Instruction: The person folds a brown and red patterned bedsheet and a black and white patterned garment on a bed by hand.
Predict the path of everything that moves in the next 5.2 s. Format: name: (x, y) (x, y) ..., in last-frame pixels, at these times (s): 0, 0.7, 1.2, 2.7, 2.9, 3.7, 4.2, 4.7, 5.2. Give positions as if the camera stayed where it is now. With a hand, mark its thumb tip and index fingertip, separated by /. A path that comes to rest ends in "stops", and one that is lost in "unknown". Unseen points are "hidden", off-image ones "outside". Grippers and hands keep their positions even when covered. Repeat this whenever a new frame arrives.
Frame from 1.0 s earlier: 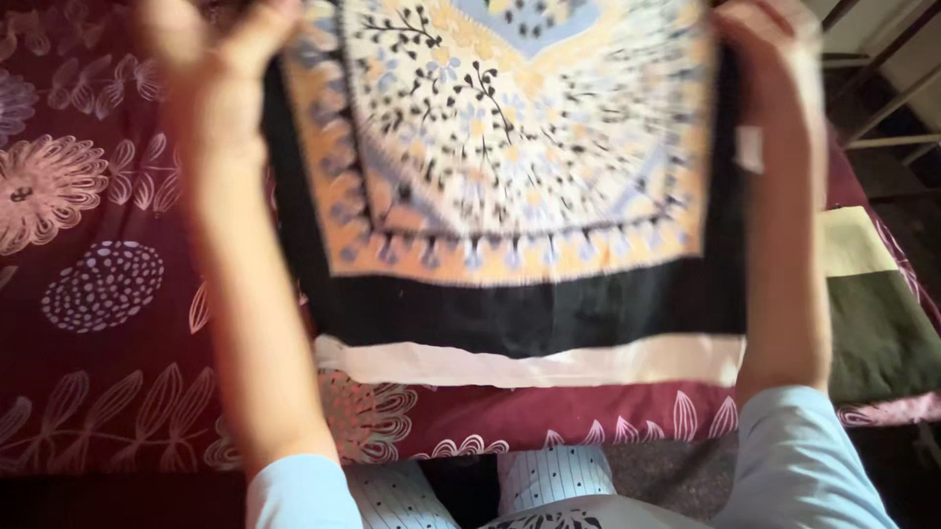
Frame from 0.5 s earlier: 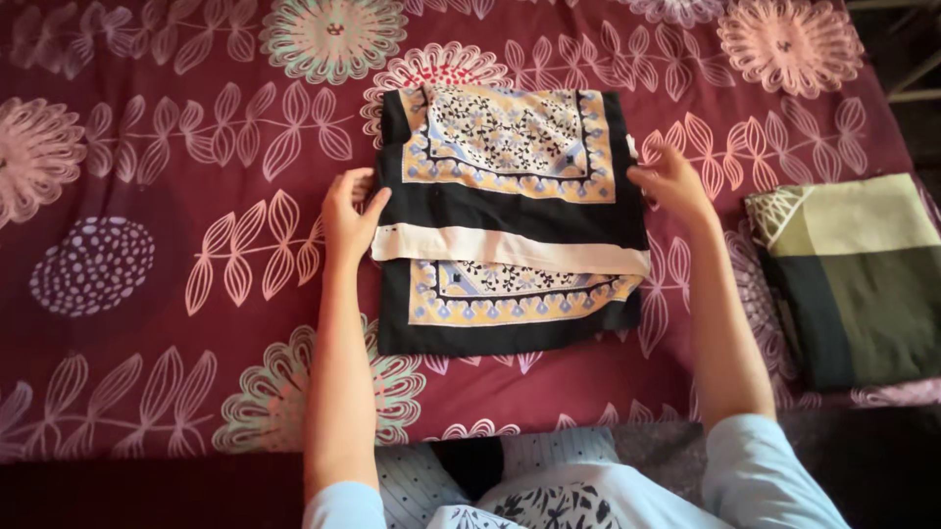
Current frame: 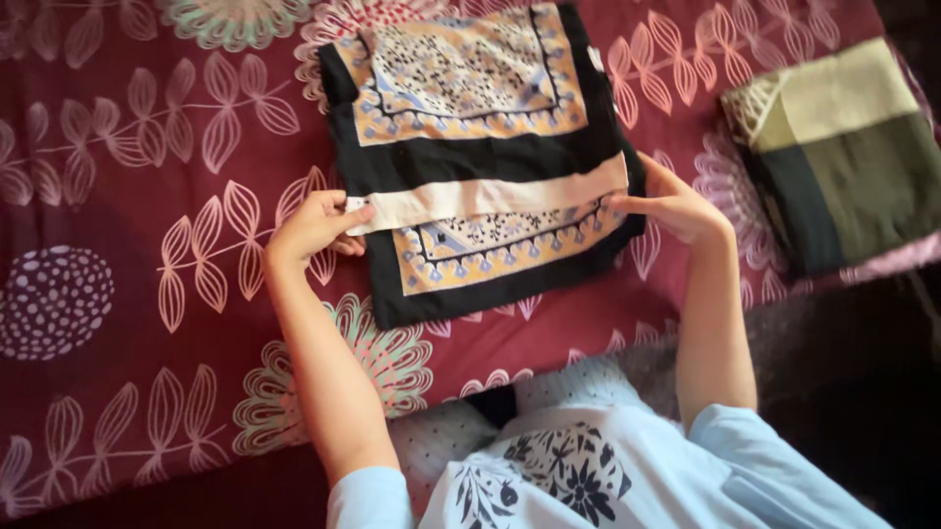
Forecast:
black patterned cloth with peach and white print: (482, 165) (492, 175) (498, 177) (480, 140) (454, 89) (448, 84) (456, 161) (452, 164) (459, 152)
left hand: (367, 208)/(363, 217) (385, 216)/(383, 235) (380, 250)/(383, 270) (343, 189)/(334, 181) (336, 142)/(279, 108) (342, 142)/(325, 108) (320, 177)/(284, 161) (321, 162)/(327, 142) (331, 152)/(306, 118)
right hand: (616, 200)/(608, 158) (616, 184)/(629, 186) (672, 166)/(675, 153) (650, 111)/(645, 99) (592, 39)/(600, 23) (596, 60)/outside (582, 87)/(585, 33) (561, 89)/(567, 58) (565, 69)/(579, 55)

